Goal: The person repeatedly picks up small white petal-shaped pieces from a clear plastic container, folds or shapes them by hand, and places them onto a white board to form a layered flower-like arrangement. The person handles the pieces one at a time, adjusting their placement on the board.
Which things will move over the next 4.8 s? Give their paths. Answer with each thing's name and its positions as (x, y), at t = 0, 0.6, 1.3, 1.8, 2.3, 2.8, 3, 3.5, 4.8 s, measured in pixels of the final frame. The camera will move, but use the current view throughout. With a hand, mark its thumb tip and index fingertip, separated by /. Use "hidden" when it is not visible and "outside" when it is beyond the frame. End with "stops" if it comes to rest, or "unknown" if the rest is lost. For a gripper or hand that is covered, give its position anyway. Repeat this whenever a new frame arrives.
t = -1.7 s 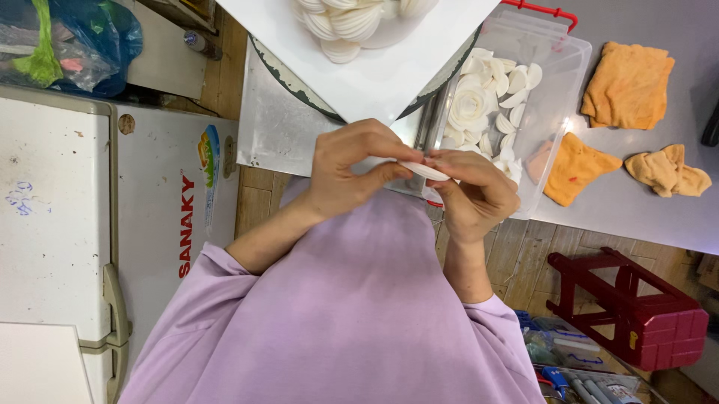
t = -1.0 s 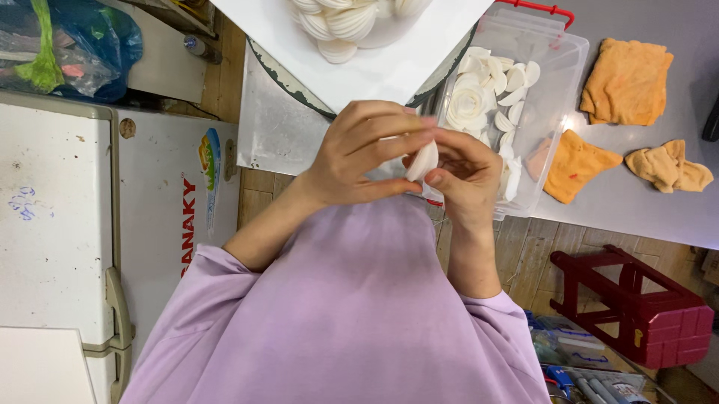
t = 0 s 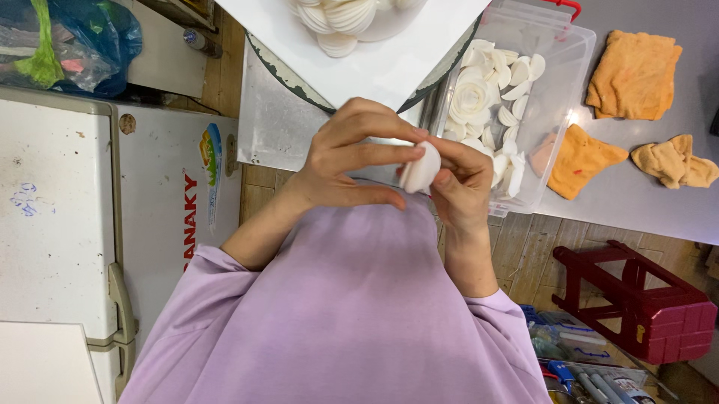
white folded wafer petal: (420, 167) (415, 156) (388, 118) (365, 25) (366, 22) (366, 22) (367, 20) (370, 21) hidden
petal-covered cake on white board: (354, 25) (354, 25) (354, 25) (354, 25) (354, 25) (354, 25) (354, 25) outside (350, 14)
left hand: (407, 203)/(416, 152) (409, 192)/(418, 142) (354, 160)/(355, 93) (340, 116)/(344, 87) (340, 119)/(347, 92) (341, 119)/(349, 97) (341, 120)/(349, 97) (324, 45)/(351, 16) (394, 160)/(397, 128)
right hand: (442, 176)/(426, 139) (430, 171)/(431, 123) (385, 128)/(404, 104) (380, 43)/(373, 18) (370, 44)/(363, 14) (369, 44)/(367, 23) (367, 41)/(365, 22) (381, 81)/(388, 69) (532, 103)/(533, 86)

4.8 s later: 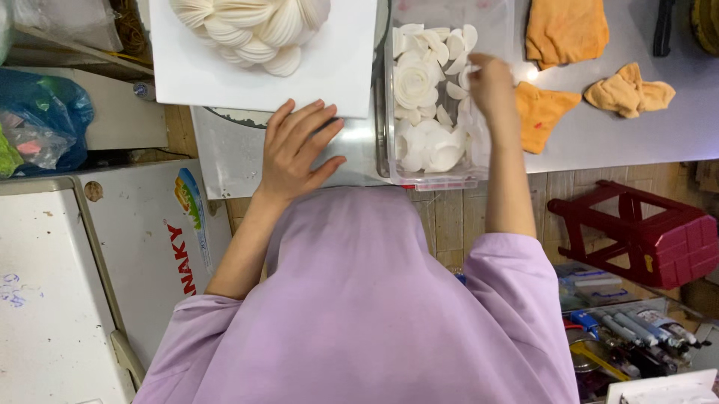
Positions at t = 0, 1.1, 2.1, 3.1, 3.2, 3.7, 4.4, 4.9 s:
white folded wafer petal: (467, 76) (413, 139) (399, 136) (384, 133) (381, 134) (378, 129) (379, 128) (378, 121)
petal-covered cake on white board: (261, 28) (270, 41) stops
left hand: (349, 155)/(341, 123) (405, 167)/(401, 119) (382, 152)/(383, 123) (372, 149)/(371, 125) (380, 166)/(370, 124) (368, 132)/(359, 120) (383, 164)/(366, 121) (374, 144)/(365, 112)
right hand: (473, 68)/(469, 52) (414, 159)/(420, 126) (407, 153)/(410, 120) (408, 143)/(403, 136) (406, 144)/(402, 137) (387, 143)/(394, 137) (404, 147)/(404, 133) (395, 135)/(398, 119)

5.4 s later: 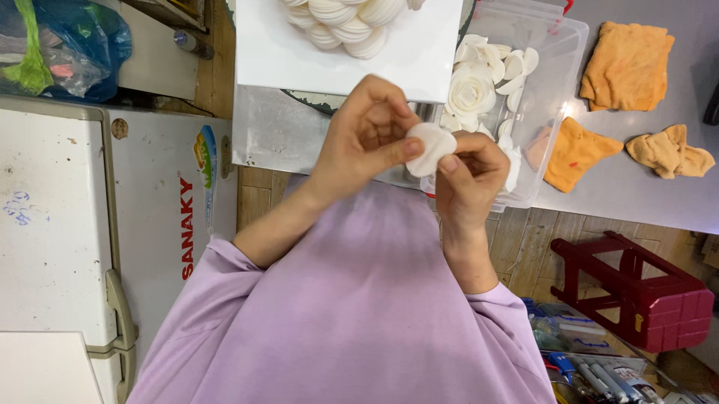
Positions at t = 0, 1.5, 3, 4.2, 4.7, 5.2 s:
white folded wafer petal: (429, 148) (423, 152) (420, 143) (440, 147) (432, 161) (423, 163)
left hand: (417, 144)/(403, 123) (409, 149)/(407, 137) (409, 147)/(409, 115) (416, 149)/(441, 129) (411, 149)/(427, 141) (424, 199)/(439, 143)
right hand: (442, 156)/(445, 147) (440, 156)/(441, 149) (438, 152)/(438, 140) (431, 160)/(457, 129) (434, 161)/(453, 157) (439, 169)/(436, 128)

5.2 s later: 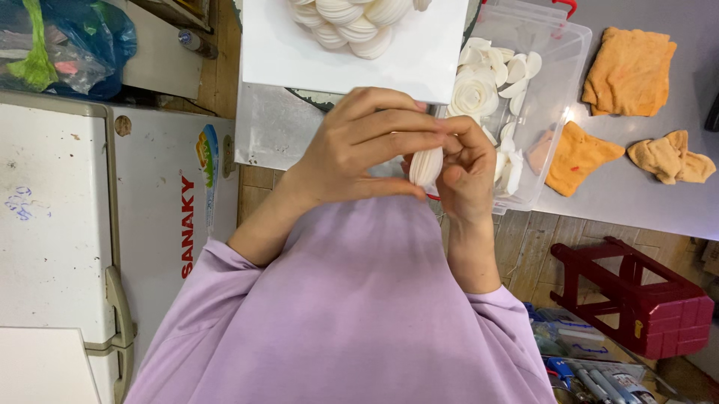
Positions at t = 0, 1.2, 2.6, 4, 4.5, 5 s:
white folded wafer petal: (426, 164) (419, 157) (390, 120) (416, 55) (405, 32) (402, 33)
petal-covered cake on white board: (353, 25) (353, 25) (353, 25) outside (348, 2) (348, 2)
left hand: (426, 200)/(442, 144) (412, 194)/(417, 137) (379, 147)/(374, 119) (409, 164)/(414, 147) stops
right hand: (441, 170)/(438, 129) (450, 178)/(438, 135) (382, 135)/(407, 86) (397, 76)/(433, 31) (392, 51)/(424, 26) (390, 51)/(424, 20)

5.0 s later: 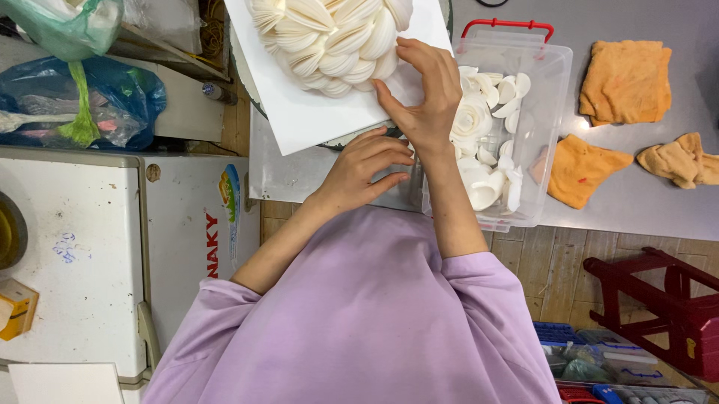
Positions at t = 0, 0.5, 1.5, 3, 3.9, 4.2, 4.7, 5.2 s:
petal-covered cake on white board: (335, 45) (335, 45) (334, 42) (335, 40) (325, 8) (312, 4) (327, 58) (309, 75)
rose-like stack of white wafer discs: (470, 117) (470, 117) hidden (471, 121) (482, 126) (474, 125) (468, 124) (490, 86)
left hand: (406, 178)/(409, 163) (406, 178)/(408, 161) (413, 194)/(416, 176) (394, 166)/(391, 157) (327, 151)/(303, 122) (340, 170)/(318, 137) (323, 194)/(311, 157) (345, 190)/(336, 146)
right hand: (377, 79)/(402, 50) (372, 72)/(402, 51) (380, 85)/(402, 52) (459, 144)/(488, 102) (466, 151)/(498, 128) (458, 153)/(484, 139) (457, 151)/(469, 131) (486, 113)/(496, 96)

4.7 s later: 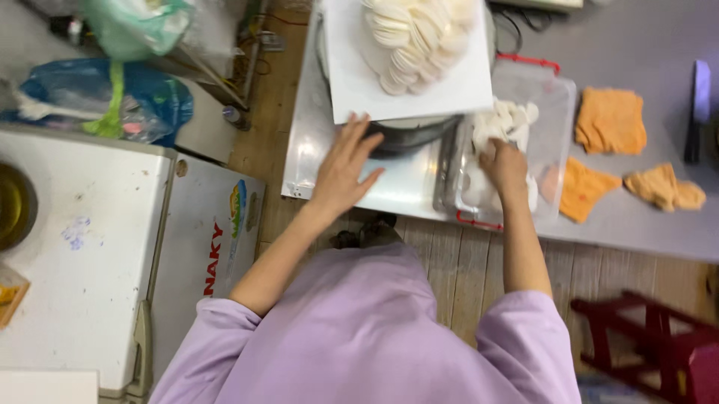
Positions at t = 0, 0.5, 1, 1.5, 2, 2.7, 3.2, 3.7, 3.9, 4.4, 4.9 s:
white folded wafer petal: hidden hidden hidden hidden (515, 152) (409, 135) (356, 137) (366, 117) (374, 113) (394, 87) (386, 82)
petal-covered cake on white board: (413, 45) (387, 63) (396, 65) (399, 79) (387, 41) (387, 41) (387, 41) (372, 23) (379, 29) (371, 47) (369, 49)
rose-like stack of white wafer discs: (486, 135) (508, 101) (492, 132) stops
left hand: (385, 169)/(380, 134) (399, 171)/(401, 126) (410, 154)/(412, 126) (413, 155)/(416, 132) (470, 168)/(462, 118) (396, 165)/(410, 103) (348, 162)/(357, 112) (345, 146)/(338, 113) (361, 164)/(359, 139) (361, 163)/(366, 142) (361, 165)/(364, 147)
right hand: (480, 155)/(490, 138) (508, 121)/(517, 106) (473, 156)/(470, 135) (462, 167)/(462, 155) (497, 145)/(518, 130) (419, 148)/(418, 131) (350, 160)/(367, 129) (356, 134)/(377, 108) (365, 126)/(385, 104) (389, 101)/(405, 81) (385, 92)/(394, 79)

